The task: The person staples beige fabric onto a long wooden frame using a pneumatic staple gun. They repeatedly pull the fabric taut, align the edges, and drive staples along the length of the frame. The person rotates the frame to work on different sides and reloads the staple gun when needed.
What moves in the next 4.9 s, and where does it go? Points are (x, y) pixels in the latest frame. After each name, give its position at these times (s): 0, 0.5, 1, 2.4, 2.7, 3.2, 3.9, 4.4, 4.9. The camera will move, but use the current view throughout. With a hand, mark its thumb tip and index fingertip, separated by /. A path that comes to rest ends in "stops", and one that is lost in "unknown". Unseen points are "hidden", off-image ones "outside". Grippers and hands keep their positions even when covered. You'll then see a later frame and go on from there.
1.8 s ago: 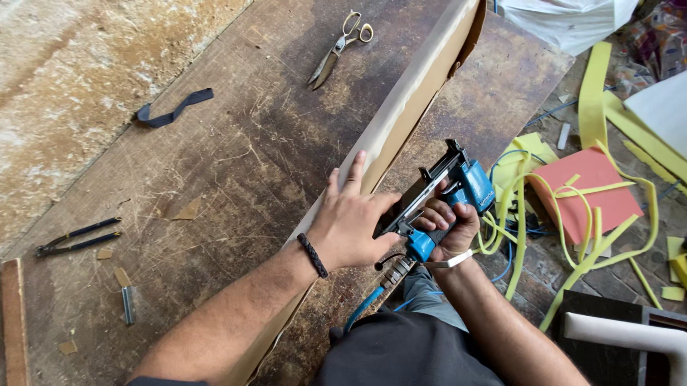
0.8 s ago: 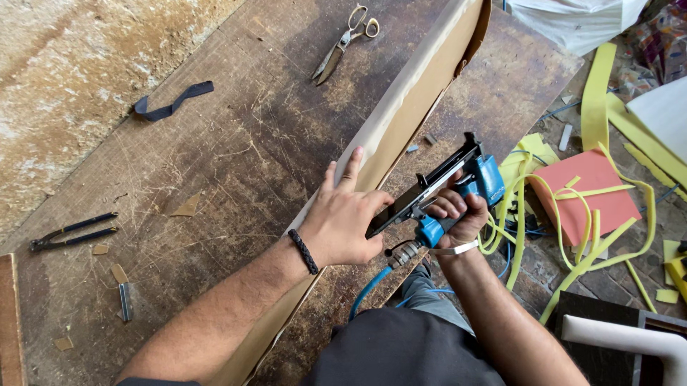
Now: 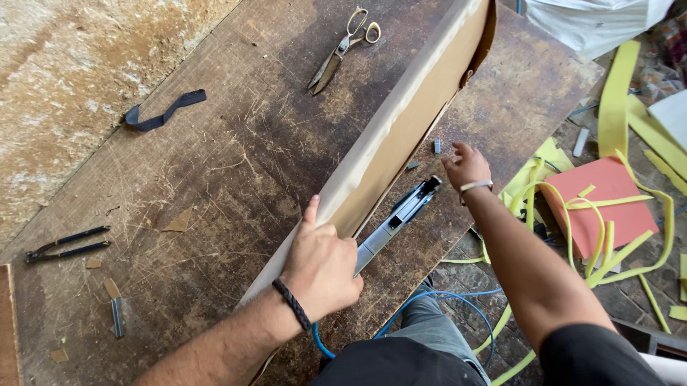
blue pneumatic staple gun: (395, 220) (400, 225) (394, 223) (394, 218) (397, 228) (423, 219) (411, 193) (455, 189) (402, 227)
long wooden frame covered in beige fabric: (363, 182) (370, 177) (366, 184) (367, 180) (366, 187) (364, 200) (349, 207) (352, 220) (374, 199)
left hand: (355, 278)/(334, 265) (357, 280)/(334, 266) (352, 277)/(331, 267) (355, 257)/(339, 261) (350, 265)/(337, 270) (368, 263)/(357, 261) (352, 198)/(367, 210) (318, 184)/(342, 161) (366, 172)/(371, 135)
right hand: (444, 159)/(453, 148) (447, 159)/(449, 156) (446, 192)/(434, 184) (419, 205)/(413, 197) (422, 216)/(409, 207) (454, 210)/(467, 216) (415, 193)/(405, 195) (423, 224)/(414, 180) (402, 257)/(407, 240)

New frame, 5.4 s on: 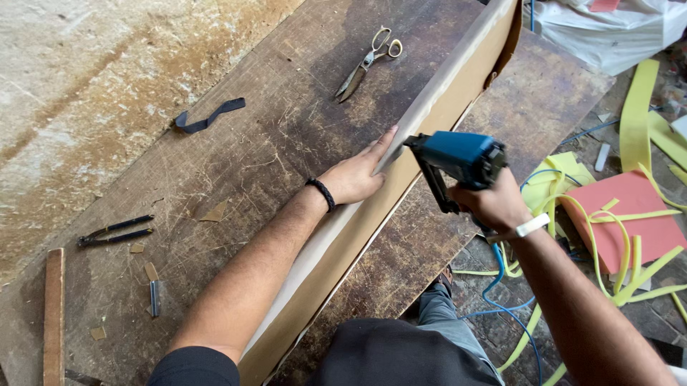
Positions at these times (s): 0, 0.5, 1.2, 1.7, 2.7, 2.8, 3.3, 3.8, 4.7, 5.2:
blue pneumatic staple gun: (453, 163) (428, 189) (451, 212) (418, 226) (425, 196) (435, 201) (410, 224) (434, 211) (475, 144) (444, 189)
long wooden frame covered in beige fabric: (389, 180) (389, 187) (370, 184) (370, 183) (356, 194) (344, 202) (378, 179) (404, 168) (421, 154) (409, 163)
left hand: (379, 178)/(390, 127) (371, 200)/(388, 122) (374, 219)/(381, 190) (386, 234)/(382, 200) (337, 211)/(350, 184) (324, 246)/(318, 184) (361, 209)/(351, 165) (390, 145)/(406, 120) (400, 172)/(408, 118) (397, 200)/(392, 136)
right hand: (454, 193)/(456, 164) (429, 215)/(429, 197) (444, 228)/(429, 205) (422, 236)/(409, 214) (408, 231)/(397, 196) (419, 231)/(419, 227) (416, 256)/(424, 244) (433, 244)/(436, 224) (472, 180)/(466, 160) (443, 229)/(439, 203)

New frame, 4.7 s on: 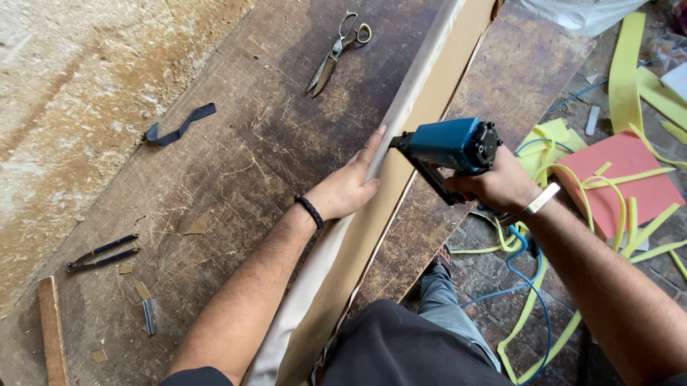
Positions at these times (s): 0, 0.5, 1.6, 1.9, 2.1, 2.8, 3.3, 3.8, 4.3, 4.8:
blue pneumatic staple gun: (449, 152) (419, 206) (446, 197) (440, 197) (414, 191) (414, 191) (414, 191) (414, 191) (424, 182) (401, 180)
long wooden frame covered in beige fabric: (395, 161) (381, 177) (363, 199) (366, 192) (363, 185) (361, 152) (363, 149) (370, 150) (372, 161) (374, 178)
left hand: (375, 182)/(377, 124) (371, 220)/(361, 148) (321, 269)/(305, 233) (305, 247)/(297, 253) (302, 245)/(296, 249) (291, 221)/(317, 203) (322, 180)/(350, 156) (352, 200)/(340, 149) (351, 200)/(344, 143) (352, 206)/(345, 149)
right hand: (451, 185)/(443, 163) (424, 242)/(419, 212) (442, 215)/(441, 183) (432, 202)/(428, 173) (351, 227)/(332, 182) (335, 211)/(336, 207) (351, 194)/(310, 154) (363, 201)/(388, 145) (424, 204)/(437, 195) (409, 189)/(408, 169)

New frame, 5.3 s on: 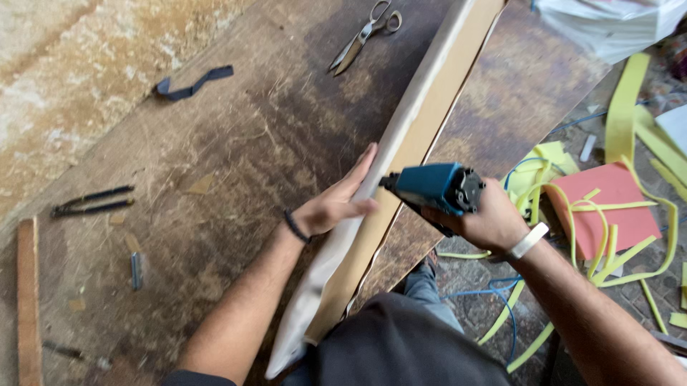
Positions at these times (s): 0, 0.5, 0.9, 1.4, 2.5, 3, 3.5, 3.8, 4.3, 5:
blue pneumatic staple gun: (432, 190) (399, 229) (425, 196) (398, 259) (374, 274) (469, 185) (467, 187) (467, 187) (467, 187) (450, 181)
long wooden frame covered in beige fabric: (399, 150) (401, 146) (409, 154) (401, 166) (388, 167) (393, 149) (414, 121) (403, 130) (404, 122) (407, 120)
left hand: (381, 211)/(373, 145) (357, 212)/(352, 162) (362, 224)/(359, 167) (356, 271)/(347, 194) (341, 273)/(337, 212) (306, 259)/(307, 216) (351, 234)/(344, 189) (328, 218)/(342, 192) (333, 230)/(329, 183) (323, 251)/(321, 202)
right hand: (430, 216)/(429, 197) (403, 253)/(407, 239) (423, 210)/(424, 186) (403, 277)/(405, 253) (375, 290)/(380, 263) (471, 209)/(476, 186) (367, 249)/(360, 237) (346, 238)/(341, 245) (341, 224)/(329, 230) (450, 207)/(457, 183)

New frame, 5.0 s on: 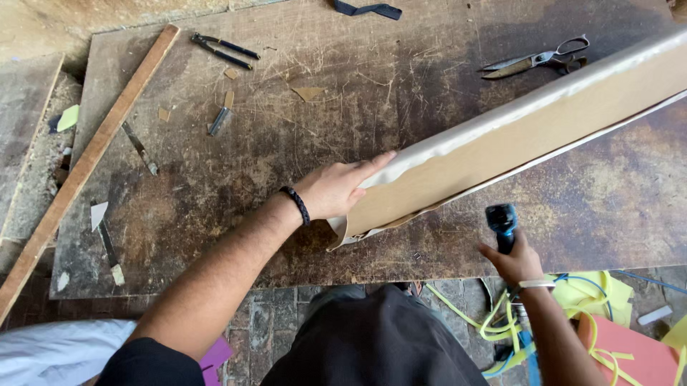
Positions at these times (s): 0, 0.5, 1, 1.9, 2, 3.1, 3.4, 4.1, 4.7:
blue pneumatic staple gun: (502, 227) (454, 213) (419, 225) (397, 229) (395, 228) (556, 209) (568, 224) stops
long wooden frame covered in beige fabric: (521, 134) (525, 131) (523, 136) (510, 135) (506, 134) (527, 114) (545, 122) (538, 189) (454, 328)
left hand: (361, 190)/(390, 150) (386, 187)/(412, 143) (372, 186)/(410, 138) (357, 192)/(373, 152) (357, 192)/(373, 152) (348, 199)/(358, 168) (371, 236)/(368, 186) (344, 265)/(349, 220) (244, 331)/(256, 284)
right hand: (483, 249)/(506, 237) (440, 245)/(444, 233) (409, 255)/(418, 231) (393, 262)/(404, 254) (393, 259)/(405, 251) (541, 224)/(559, 201) (609, 142)/(646, 109) (683, 127)/outside (469, 276)/(486, 262)

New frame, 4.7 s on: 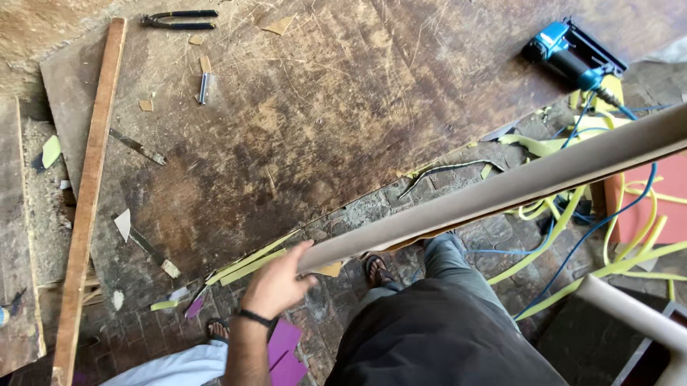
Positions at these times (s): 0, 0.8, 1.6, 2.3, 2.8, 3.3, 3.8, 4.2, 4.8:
blue pneumatic staple gun: (572, 56) (572, 56) (572, 56) (572, 56) (589, 58) (584, 67) (626, 143) (646, 137) (607, 148)
long wooden frame covered in beige fabric: (505, 193) (576, 172) (491, 173) (486, 183) (510, 169) (509, 165) (486, 173) (483, 169) (477, 165)
left hand: (320, 284)/(310, 243) (541, 181)/(541, 156) (415, 238)/(425, 202) (542, 140)/(571, 84) (536, 143)/(555, 84) (531, 137)/(550, 79) (523, 138)/(558, 72) (511, 132)/(552, 72) (501, 146)/(530, 77)
right hand: (494, 153)/(505, 134) (398, 283)/(387, 277) (552, 128)/(533, 129) (529, 152)/(514, 134) (542, 98)/(563, 76) (540, 100)/(553, 92) (567, 173)/(586, 150) (570, 159)/(582, 139) (544, 175)/(544, 165)

